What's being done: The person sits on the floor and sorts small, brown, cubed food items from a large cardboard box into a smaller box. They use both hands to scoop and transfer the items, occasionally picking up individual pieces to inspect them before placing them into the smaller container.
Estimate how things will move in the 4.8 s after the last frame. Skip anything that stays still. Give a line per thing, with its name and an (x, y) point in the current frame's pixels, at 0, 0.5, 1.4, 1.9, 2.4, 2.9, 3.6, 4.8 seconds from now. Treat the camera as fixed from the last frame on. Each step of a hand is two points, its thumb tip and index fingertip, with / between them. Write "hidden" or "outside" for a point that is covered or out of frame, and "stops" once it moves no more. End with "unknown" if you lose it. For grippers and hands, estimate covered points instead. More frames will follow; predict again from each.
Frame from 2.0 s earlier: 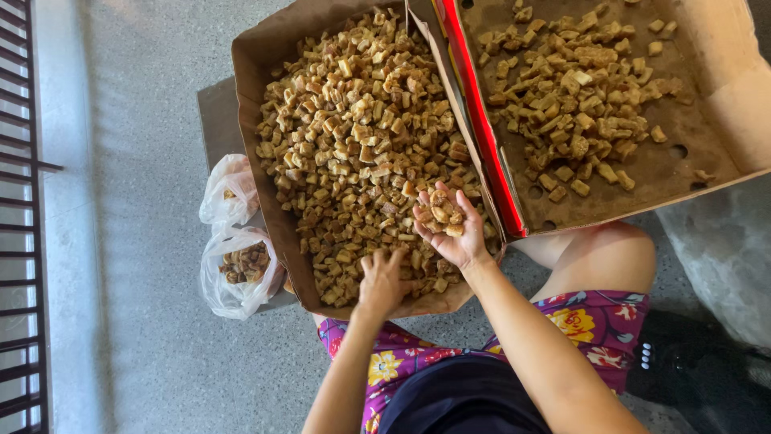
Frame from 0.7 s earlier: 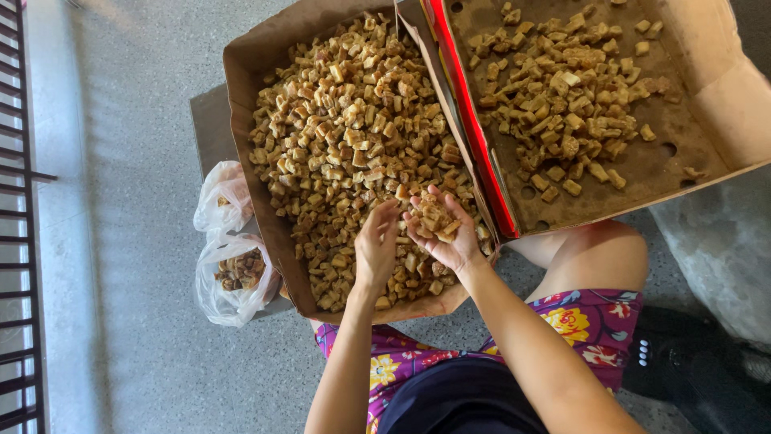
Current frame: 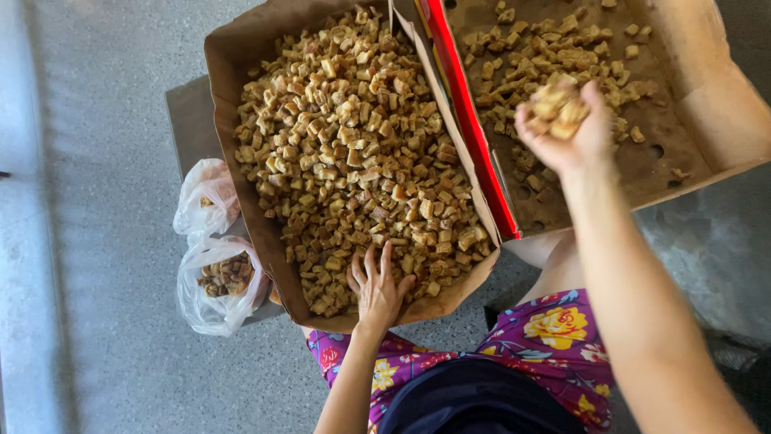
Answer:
handful of brown food cubes: hidden hidden hidden (437, 224) (426, 220) (441, 211) (421, 232) (429, 222)
left hand: (412, 278)/(385, 243) (467, 241)/(444, 187) (427, 229)/(425, 210) (415, 229)/(439, 187) (379, 231)/(383, 207) (436, 275)/(436, 245) (405, 235)/(409, 214) (375, 218)/(371, 202)
right hand: (591, 82)/(562, 82) (614, 67)/(597, 77) (453, 195)/(434, 192) (453, 189)/(419, 190) (454, 191)/(421, 191) (463, 187)/(438, 184) (426, 207)/(404, 211) (442, 193)/(420, 199)

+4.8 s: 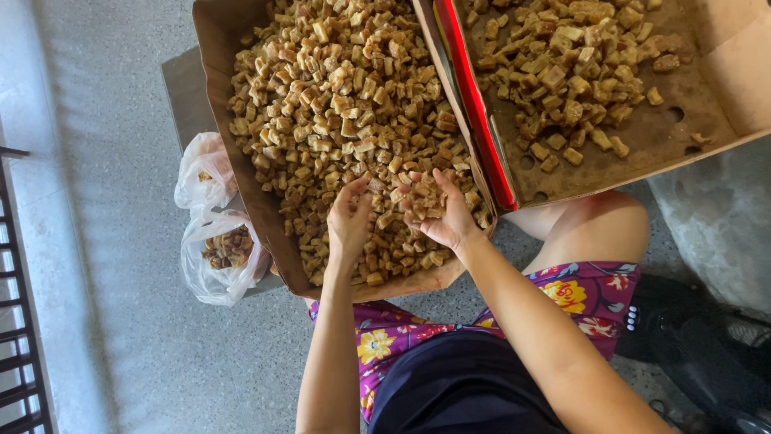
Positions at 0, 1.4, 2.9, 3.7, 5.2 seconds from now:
left hand: (368, 196)/(363, 180) (410, 244)/(406, 214) (395, 260)/(372, 222) (395, 256)/(386, 227) (365, 200)/(349, 185)
right hand: (436, 170)/(414, 176) (434, 179)/(429, 174) (446, 174)/(421, 173) (449, 172)/(426, 173) (450, 169)/(415, 171)

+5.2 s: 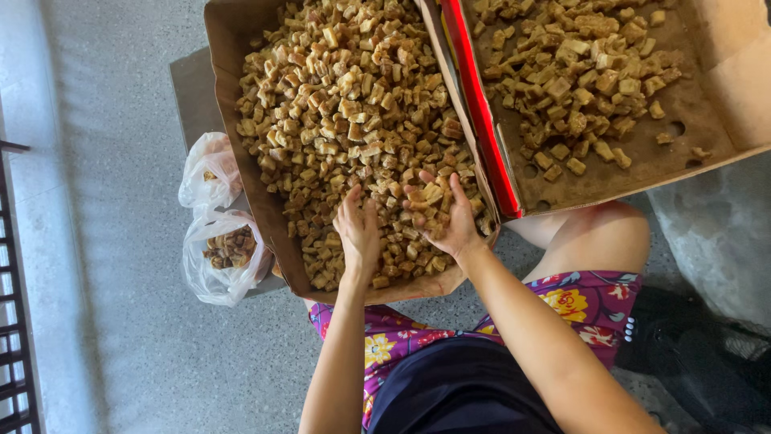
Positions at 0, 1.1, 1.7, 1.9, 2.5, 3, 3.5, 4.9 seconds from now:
handful of brown food cubes: (430, 204) (429, 201) (435, 200) (474, 164) hidden hidden hidden hidden
left hand: (371, 201)/(356, 186) (414, 226)/(428, 225) (387, 212)/(355, 184) (398, 220)/(364, 188) (390, 224)/(363, 194) (387, 230)/(372, 203) (386, 196)/(391, 179) (408, 211)/(405, 194)
right hand: (456, 173)/(422, 174) (459, 175)/(427, 168) (460, 170)/(433, 172) (505, 132)/(479, 140) (554, 49)/(535, 48) (432, 187)/(420, 187) (444, 179)/(419, 181) (450, 183)/(425, 178)

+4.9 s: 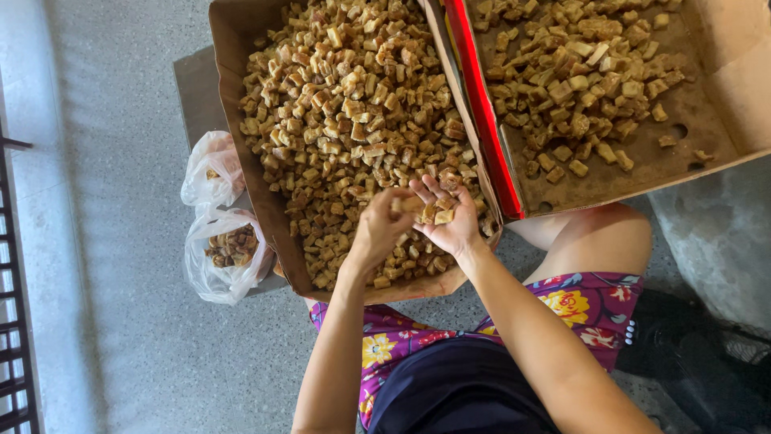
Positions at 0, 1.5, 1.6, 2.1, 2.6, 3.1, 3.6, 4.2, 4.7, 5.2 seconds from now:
handful of brown food cubes: (438, 210) (430, 211) (429, 206) (439, 204) (437, 204) (438, 204) (443, 200) (447, 198) (438, 205) (420, 219)
left hand: (409, 212)/(406, 195) (222, 246)/(213, 243) (225, 236)/(215, 230) (347, 171)/(342, 164) (351, 189)/(356, 193) (229, 251)/(224, 260) (300, 206)/(295, 196) (423, 247)/(417, 224) (373, 201)/(367, 198) (398, 204)/(397, 190)
right hand: (450, 184)/(426, 180) (445, 180)/(420, 181) (450, 178)/(424, 176) (462, 175)/(439, 174) (458, 174)/(436, 174) (458, 176)/(436, 175) (461, 173)/(439, 171) (466, 174)/(449, 171) (453, 177)/(440, 183) (423, 195)/(410, 200)

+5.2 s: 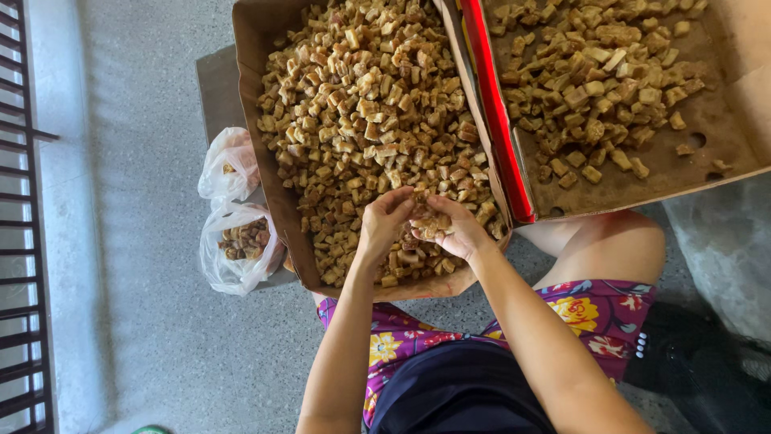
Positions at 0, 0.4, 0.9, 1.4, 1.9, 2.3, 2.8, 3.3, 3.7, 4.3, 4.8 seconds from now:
handful of brown food cubes: (430, 219) (430, 220) (427, 223) (430, 218) (435, 218) (433, 214) (436, 211) (441, 206) (622, 87) hidden hidden
left hand: (409, 204)/(409, 190) (405, 195)/(405, 187) (388, 189)/(405, 197) (402, 199)/(416, 197) (429, 201)/(429, 185) (334, 200)/(337, 189) (208, 238)/(202, 234) (397, 242)/(374, 212) (425, 245)/(393, 217) (399, 215)/(399, 205) (373, 216)/(392, 211)
right hand: (434, 196)/(421, 200) (436, 196)/(427, 200) (429, 209)/(420, 204) (438, 194)/(421, 193) (452, 184)/(421, 195) (445, 189)/(424, 190) (450, 188)/(432, 187) (457, 179)/(437, 181) (683, 41)/(644, 50) (452, 198)/(446, 166) (439, 233)/(413, 220)

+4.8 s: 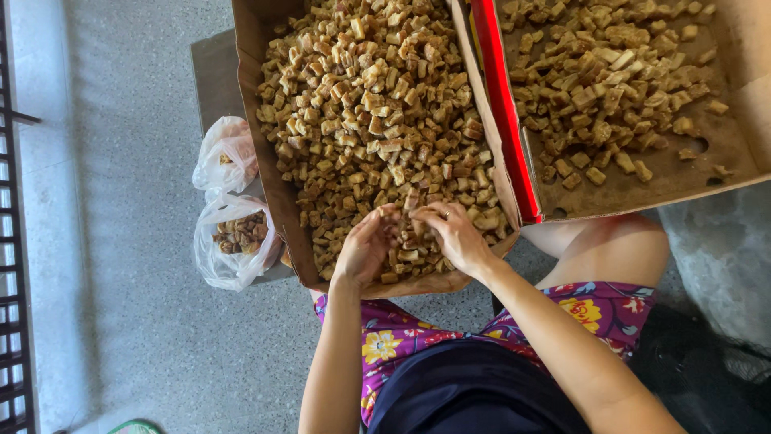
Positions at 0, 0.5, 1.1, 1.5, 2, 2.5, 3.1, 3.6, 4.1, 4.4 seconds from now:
handful of brown food cubes: hidden hidden (455, 186) (458, 188) (453, 200) (452, 212) (450, 201) (448, 206) stops
left hand: (375, 211)/(394, 206) (431, 275)/(402, 218) (405, 224)/(396, 208) (434, 215)/(438, 207) (396, 211)/(400, 197) (450, 199)/(461, 189) (438, 241)/(417, 203) (394, 223)/(403, 216) (406, 199)/(414, 177) (424, 212)/(419, 187)
right hand: (440, 229)/(414, 215) (451, 241)/(429, 195) (467, 180)/(456, 173) (471, 184)/(452, 171) (481, 171)/(453, 172) (470, 181)/(438, 182) (471, 179)/(449, 168) (469, 181)/(447, 177) (474, 178)/(438, 176) (462, 184)/(434, 176)

